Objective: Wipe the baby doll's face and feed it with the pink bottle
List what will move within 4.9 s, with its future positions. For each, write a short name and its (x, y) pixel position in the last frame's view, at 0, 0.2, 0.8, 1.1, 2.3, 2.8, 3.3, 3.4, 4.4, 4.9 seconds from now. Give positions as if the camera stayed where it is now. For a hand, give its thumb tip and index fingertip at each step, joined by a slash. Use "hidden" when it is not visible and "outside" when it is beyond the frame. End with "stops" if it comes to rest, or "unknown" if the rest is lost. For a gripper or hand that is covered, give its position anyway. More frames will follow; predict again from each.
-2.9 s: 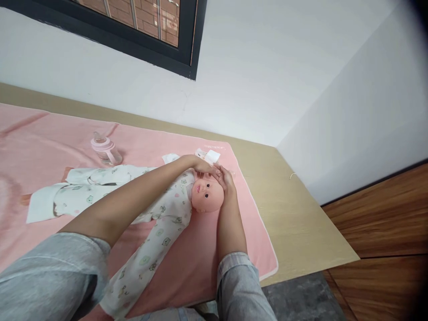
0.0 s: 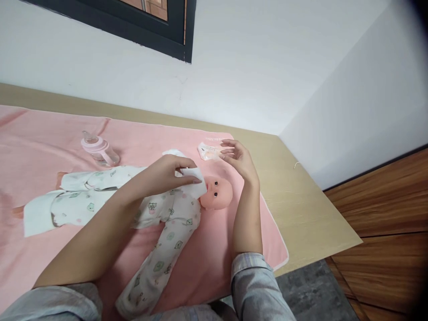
white folded wipe: (194, 180) (200, 188) (200, 191) (200, 190) (205, 182) (205, 183) (205, 182) (203, 180) (205, 186) (202, 183)
left hand: (200, 180)/(193, 182) (201, 186)/(197, 188) (197, 189)/(192, 192) (195, 188)/(190, 192) (199, 181)/(207, 184) (202, 183)/(209, 188) (200, 182)/(200, 187) (199, 182)/(198, 186) (201, 188)/(198, 192) (197, 183)/(196, 188)
right hand: (220, 155)/(222, 142) (218, 159)/(219, 149) (215, 163)/(215, 161) stops

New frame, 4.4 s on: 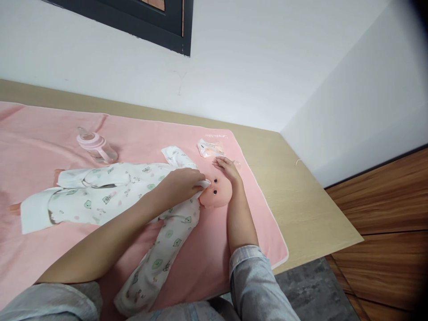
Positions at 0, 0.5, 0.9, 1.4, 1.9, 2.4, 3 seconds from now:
white folded wipe: (204, 184) (201, 180) (204, 177) (206, 174) (206, 179) (205, 173) (175, 156)
left hand: (200, 185)/(197, 190) (196, 181)/(195, 185) (198, 178)/(202, 181) (195, 175)/(206, 180) (197, 178)/(208, 183) (197, 175)/(206, 178) (171, 154)/(180, 153)
right hand: (217, 159)/(216, 158) (217, 160)/(217, 159) (217, 160)/(216, 159) (217, 160)/(217, 158) (217, 159)/(217, 159) (217, 159)/(217, 158) (187, 165)/(177, 170)

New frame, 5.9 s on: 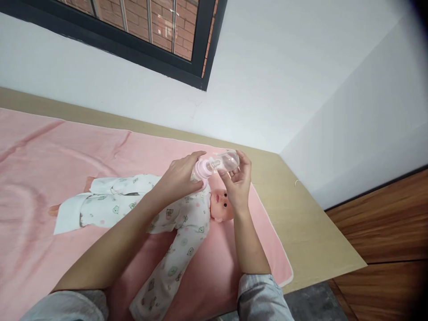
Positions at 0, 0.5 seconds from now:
clear bottle cap: (230, 161) (215, 161)
right hand: (220, 170)/(237, 147) (221, 170)/(221, 148)

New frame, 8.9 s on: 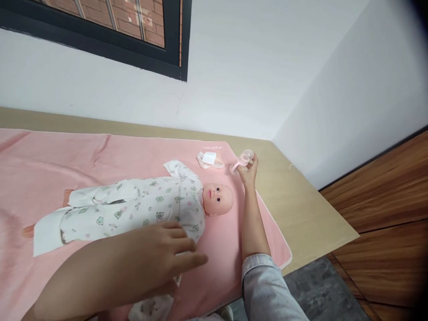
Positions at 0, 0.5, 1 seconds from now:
pink baby bottle with handles: (242, 164) (218, 159) (191, 171)
clear bottle cap: (247, 157) (233, 144) (198, 155)
left hand: (181, 278)/(205, 268) (194, 174)/(194, 159) (194, 182)/(193, 154)
right hand: (237, 165)/(252, 153) (217, 166)/(246, 131) (187, 185)/(198, 145)

